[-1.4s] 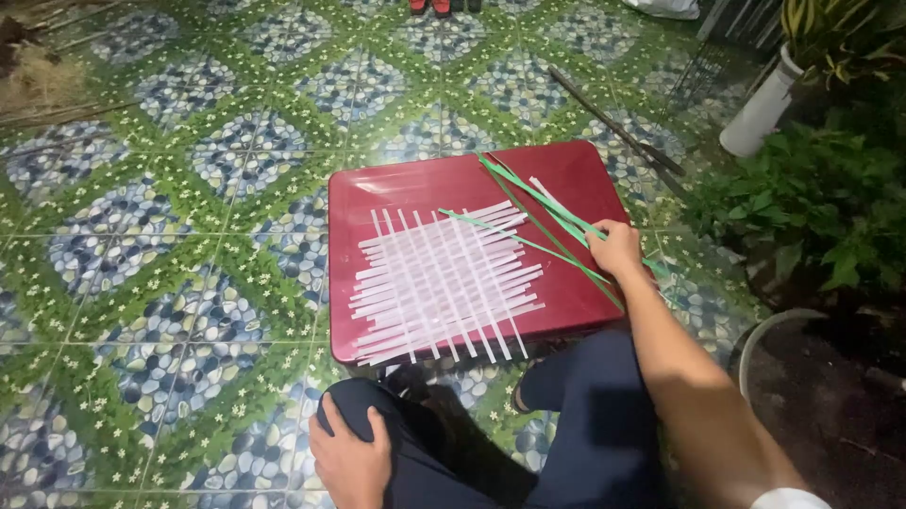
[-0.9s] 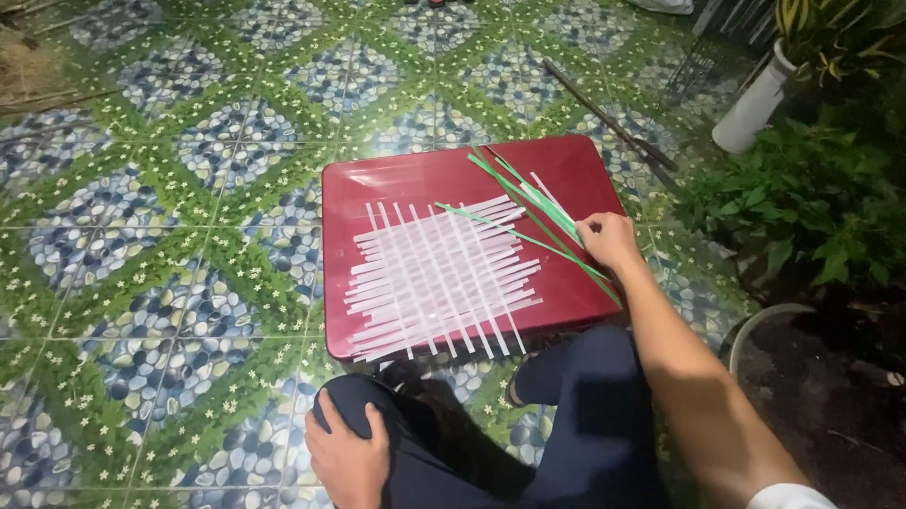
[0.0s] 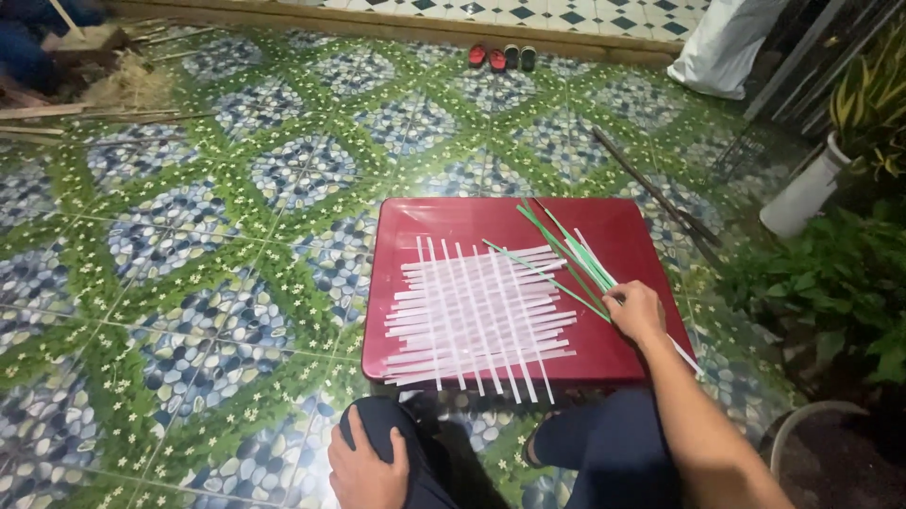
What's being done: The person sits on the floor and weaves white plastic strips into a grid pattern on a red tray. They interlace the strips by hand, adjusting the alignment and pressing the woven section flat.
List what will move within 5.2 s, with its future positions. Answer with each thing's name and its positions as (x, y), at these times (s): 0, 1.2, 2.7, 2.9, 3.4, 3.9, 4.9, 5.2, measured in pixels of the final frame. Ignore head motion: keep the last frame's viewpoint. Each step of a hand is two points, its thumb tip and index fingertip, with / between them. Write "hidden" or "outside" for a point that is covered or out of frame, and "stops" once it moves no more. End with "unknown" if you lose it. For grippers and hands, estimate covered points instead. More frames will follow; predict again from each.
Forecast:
woven white strip mat: (474, 315) (474, 315) (474, 315) (474, 315) (474, 315) (474, 320) (463, 335) (461, 334)
white plastic strip: (634, 301) (634, 295) (627, 298) (634, 292) (627, 366) (627, 443) (583, 355) (601, 324)
left hand: (393, 431)/(352, 409) (394, 431)/(355, 411) (393, 441)/(351, 417) (397, 439)/(354, 414) (473, 325)/(453, 296) (516, 333)/(490, 296) (499, 354)/(481, 326) (495, 352)/(477, 324)
right hand: (607, 298)/(607, 298) (639, 292)/(632, 294) (622, 290)/(615, 293) (627, 277)/(623, 275) (616, 353)/(606, 339) (614, 428)/(603, 412) (562, 333)/(556, 323) (585, 304)/(579, 297)

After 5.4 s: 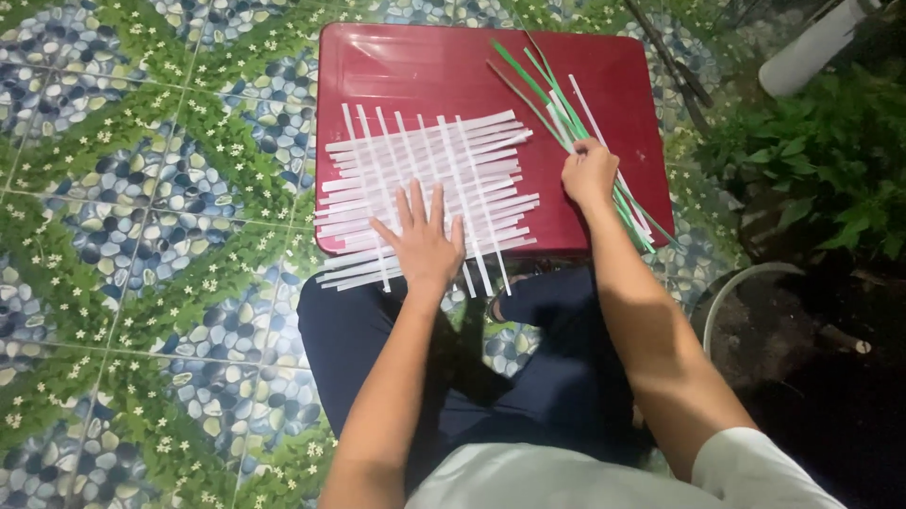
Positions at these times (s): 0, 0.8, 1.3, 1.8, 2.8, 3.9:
woven white strip mat: (420, 195) (396, 201) (396, 202) (404, 198) (418, 197) (419, 203)
white plastic strip: (589, 177) (560, 283) (542, 303) (567, 275) (609, 248) (635, 210)
left hand: (458, 217)/(439, 185) (425, 206)/(391, 185) (384, 224)/(353, 198) (413, 226)/(366, 213) (515, 212)/(516, 181) (522, 213)/(516, 183)
right hand: (579, 155)/(575, 149) (534, 264)/(536, 257) (524, 277)/(516, 279) (547, 249)/(542, 245) (574, 213)/(556, 198) (560, 186)/(551, 179)

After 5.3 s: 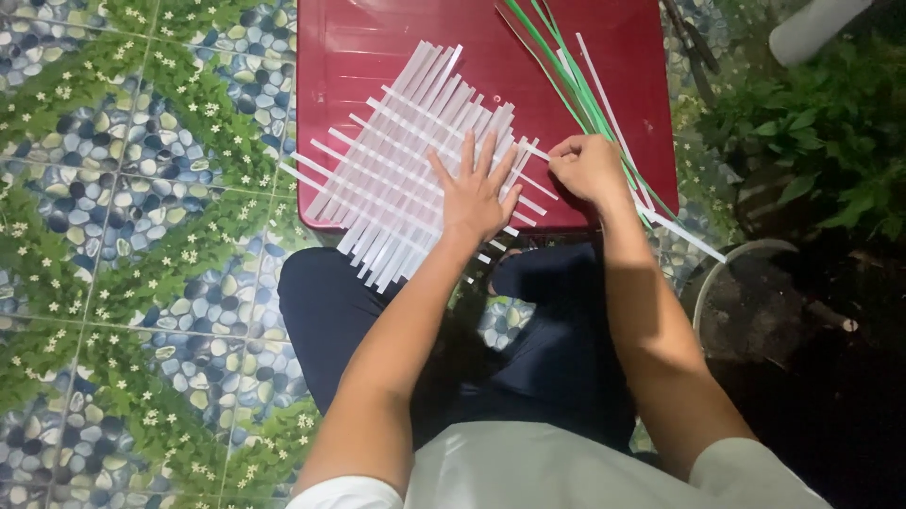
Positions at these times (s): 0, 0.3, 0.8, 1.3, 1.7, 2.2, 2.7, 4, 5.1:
white plastic strip: (620, 199) (615, 200) (610, 201) (615, 198) (624, 199) (631, 195) (610, 204) (627, 190) (594, 186)
left hand: (522, 185)/(517, 148) (522, 185)/(517, 149) (523, 187)/(516, 150) (520, 187)/(512, 152) (513, 186)/(511, 161) (511, 185)/(512, 161) (510, 185)/(512, 161) (513, 185)/(510, 156) (505, 170)/(501, 141)
right hand: (557, 160)/(552, 153) (561, 169)/(552, 158) (558, 170)/(548, 157) (553, 153)/(544, 149) (554, 152)/(544, 151) (557, 150)/(547, 147) (560, 167)/(551, 156) (552, 151)/(543, 148) (547, 151)/(538, 141)

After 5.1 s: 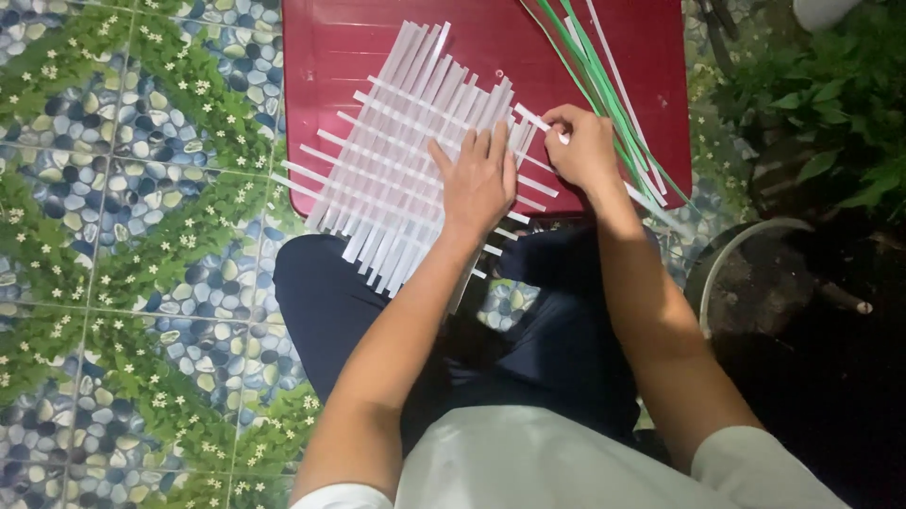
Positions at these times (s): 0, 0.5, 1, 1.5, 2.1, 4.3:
woven white strip mat: (413, 161) (409, 159) (414, 134) (423, 124) (421, 132) (418, 133)
white plastic strip: (603, 170) (584, 182) (576, 196) (591, 196) (575, 200) (711, 295)
left hand: (508, 153)/(504, 122) (485, 152)/(472, 112) (495, 146)/(494, 102) (498, 147)/(508, 110) (454, 129)/(434, 87) (509, 315)/(502, 319)
right hand: (553, 131)/(543, 121) (531, 151)/(522, 133) (521, 163)/(518, 146) (531, 154)/(532, 140) (505, 184)/(504, 163) (797, 272)/(824, 298)

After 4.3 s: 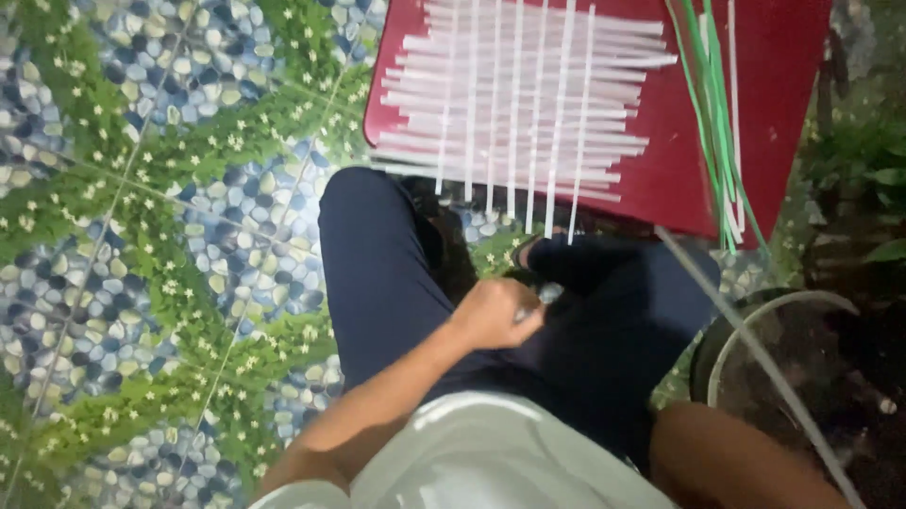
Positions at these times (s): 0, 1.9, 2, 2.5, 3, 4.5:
white plastic strip: (757, 353) (651, 231) (606, 204) (579, 163) (584, 152) (579, 153)
left hand: (547, 311)/(535, 312) (516, 308)/(501, 315) (517, 284)/(498, 306) (505, 205)/(512, 209) (514, 188)/(527, 208) (488, 195)/(496, 216)
right hand: (863, 357)/(885, 392) (628, 214)/(628, 214) (585, 201)/(583, 191) (520, 193)/(509, 146) (517, 189)/(513, 152) (515, 193)/(514, 142)

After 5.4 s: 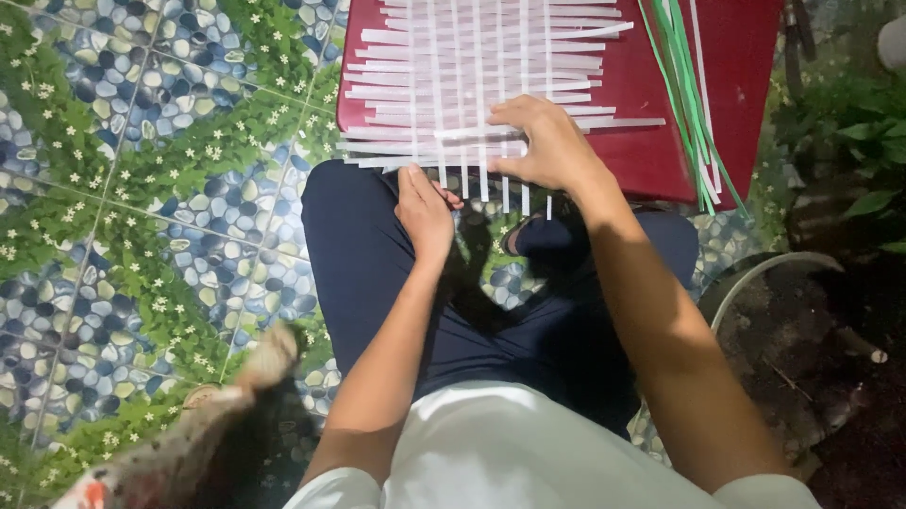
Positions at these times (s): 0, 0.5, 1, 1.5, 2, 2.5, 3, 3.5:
woven white strip mat: (478, 76) (475, 78) (484, 78) (477, 75) (482, 87) (484, 86) (485, 83) (496, 69)
white plastic strip: (551, 127) (545, 112) (462, 70) (608, 47) (656, 46) stops
left hand: (412, 163)/(439, 193) (417, 171)/(432, 190) (372, 120)/(357, 102) (406, 12)/outside (413, 22)/outside (410, 25)/outside (425, 40)/outside (429, 18)/outside
right hand: (495, 169)/(489, 124) (477, 151)/(478, 124) (422, 89)/(403, 59) outside (613, 16)/outside (441, 212)/(429, 210) (435, 174)/(424, 177) (438, 157)/(428, 168)

